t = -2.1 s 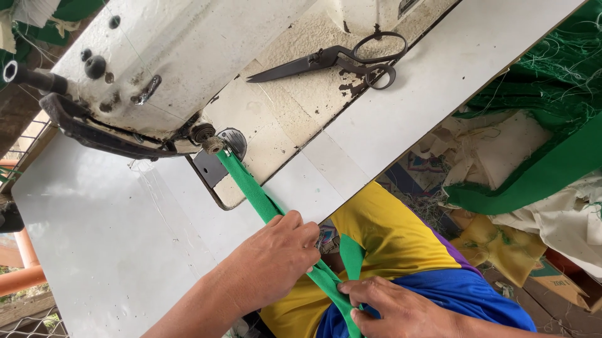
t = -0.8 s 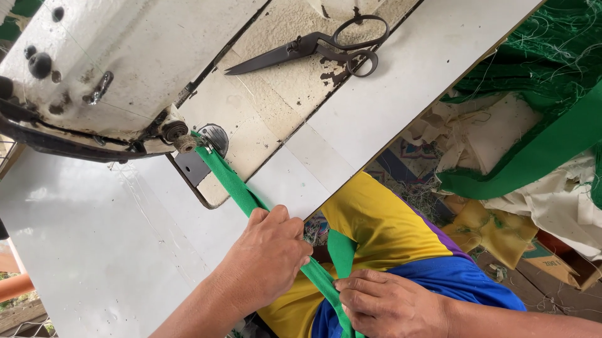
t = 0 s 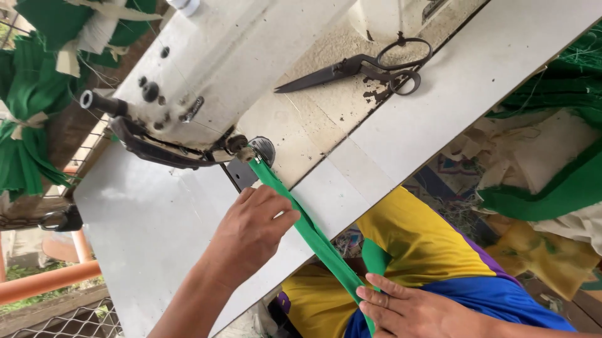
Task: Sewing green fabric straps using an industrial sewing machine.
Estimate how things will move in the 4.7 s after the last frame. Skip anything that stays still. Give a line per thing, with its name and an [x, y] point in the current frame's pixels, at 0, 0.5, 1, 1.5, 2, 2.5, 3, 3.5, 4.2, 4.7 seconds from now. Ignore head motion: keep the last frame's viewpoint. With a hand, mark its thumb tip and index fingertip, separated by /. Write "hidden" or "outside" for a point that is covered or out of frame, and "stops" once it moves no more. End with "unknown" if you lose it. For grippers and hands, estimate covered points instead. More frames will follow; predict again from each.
left hand: [275, 212]/[290, 216] [291, 210]/[287, 229] [281, 213]/[292, 227] [286, 220]/[294, 228] [289, 218]/[290, 233] [289, 219]/[293, 229] [284, 212]/[296, 222] [261, 194]/[281, 195] [269, 184]/[268, 203] [282, 196]/[280, 198]
right hand: outside/[353, 310] outside/[355, 309] [383, 334]/[355, 309] [382, 328]/[355, 309] outside/[355, 317] outside/[355, 313] [371, 303]/[362, 295] [366, 306]/[373, 301] [378, 322]/[357, 295] [375, 321]/[354, 295]

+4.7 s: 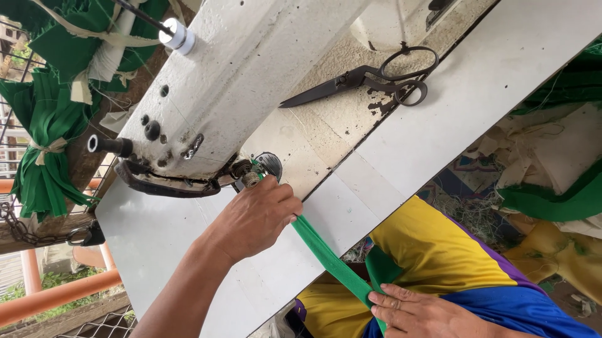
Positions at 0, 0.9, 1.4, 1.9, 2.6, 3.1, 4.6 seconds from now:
green fabric strap: [316, 244] [320, 242] [298, 231] [302, 221] [299, 229] [285, 212] [270, 202]
left hand: [292, 214]/[291, 215] [302, 226]/[285, 205] [303, 233]/[289, 211] [287, 210]/[272, 188] [304, 241]/[289, 217] [293, 219]/[277, 197] [265, 201]/[267, 199]
right hand: [393, 336]/[370, 310] outside/[383, 314] unknown

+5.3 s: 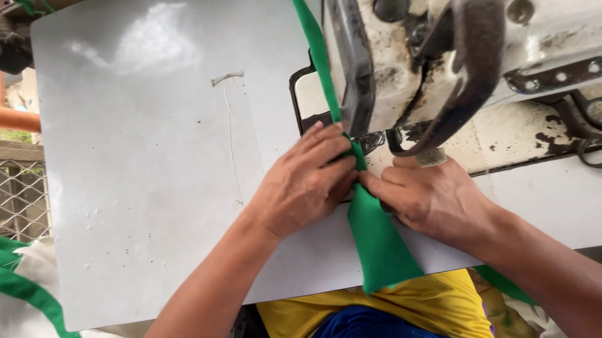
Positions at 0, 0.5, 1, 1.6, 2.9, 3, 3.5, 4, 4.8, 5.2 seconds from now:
green fabric strap: [358, 160] [358, 177] [373, 222] [365, 231] [366, 219] [366, 221] [365, 243] [364, 251] [369, 249] [371, 253]
left hand: [357, 170]/[351, 169] [346, 149]/[339, 154] [339, 185]/[328, 196] outside outside outside outside outside outside outside
right hand: [380, 178]/[373, 185] [412, 236]/[409, 214] [418, 334]/[416, 319] outside [396, 336]/outside outside outside outside outside outside

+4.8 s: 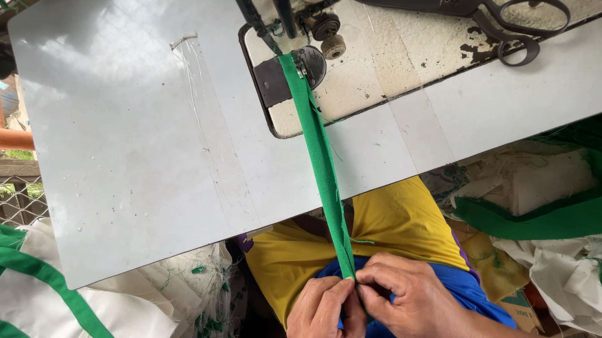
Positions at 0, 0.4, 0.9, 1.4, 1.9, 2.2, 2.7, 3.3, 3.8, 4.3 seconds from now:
green fabric strap: [324, 164] [324, 165] [332, 161] [319, 117] [324, 130] [324, 125] [322, 122] [317, 101] [325, 145] [321, 146]
left hand: [345, 281]/[353, 281] [339, 290]/[349, 278] [332, 236]/[341, 234] [336, 174]/[320, 196] [343, 178]/[322, 197] [340, 177]/[331, 191] [336, 175]/[327, 199] [341, 154]/[348, 153] [309, 103]/[294, 126] [298, 108]/[304, 129]
right hand: [360, 286]/[350, 283] [361, 284]/[353, 275] [366, 278]/[356, 267] [379, 275]/[365, 270] [371, 260]/[377, 264] [376, 272]/[372, 266] [380, 261]/[372, 253] [366, 276]/[362, 262] [356, 277]/[361, 271] [356, 283]/[359, 271]

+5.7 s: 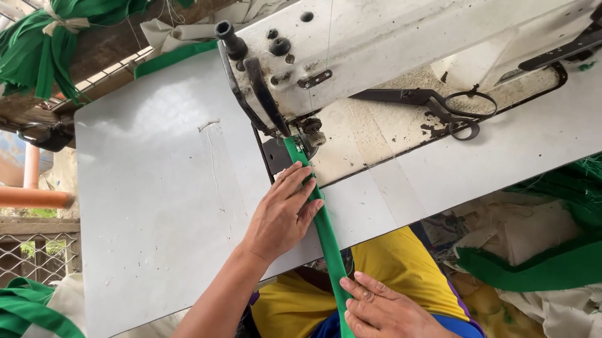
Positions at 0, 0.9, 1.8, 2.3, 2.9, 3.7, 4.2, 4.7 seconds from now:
green fabric strap: [303, 164] [306, 181] [306, 168] [302, 165] [301, 169] [292, 151] [297, 151] [292, 146]
left hand: [321, 202]/[315, 180] [320, 197]/[306, 172] [311, 178]/[302, 156] [321, 212]/[313, 192] [305, 172]/[297, 154] [308, 189]/[305, 180] [305, 176]/[306, 169] [301, 180]/[304, 169]
right hand: [353, 330]/[339, 308] [341, 303]/[333, 292] [336, 253]/[326, 246] [340, 258]/[327, 247] [321, 205]/[309, 201] [315, 209]/[310, 201] [307, 187]/[301, 181] [314, 170]/[307, 168]

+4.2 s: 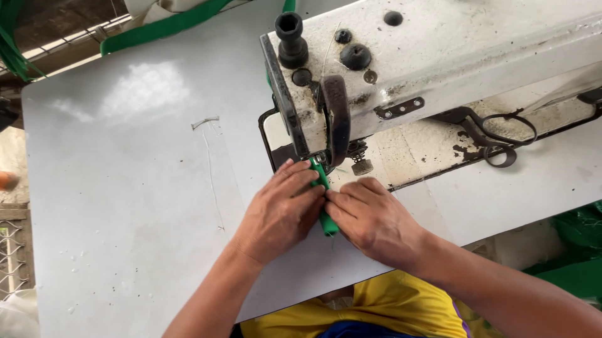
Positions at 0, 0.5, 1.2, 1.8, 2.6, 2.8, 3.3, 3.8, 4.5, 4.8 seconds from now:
green fabric strap: [318, 169] [310, 161] [313, 164] [313, 164] [313, 161] [311, 161] [293, 131] [295, 132] [293, 130] [292, 135]
left hand: [326, 198]/[327, 190] [317, 200]/[323, 189] [309, 200]/[326, 198] [312, 201]/[321, 202] [317, 191]/[324, 189] [318, 190]/[320, 187] [325, 199]/[324, 188] stops
right hand: [330, 212]/[321, 204] [333, 189]/[325, 186] [343, 213]/[344, 210] [344, 212]/[339, 209] [334, 213]/[337, 209] [320, 212]/[336, 207] [335, 208]/[345, 209] [341, 201]/[349, 206] [352, 196]/[340, 189] [352, 203]/[335, 200]

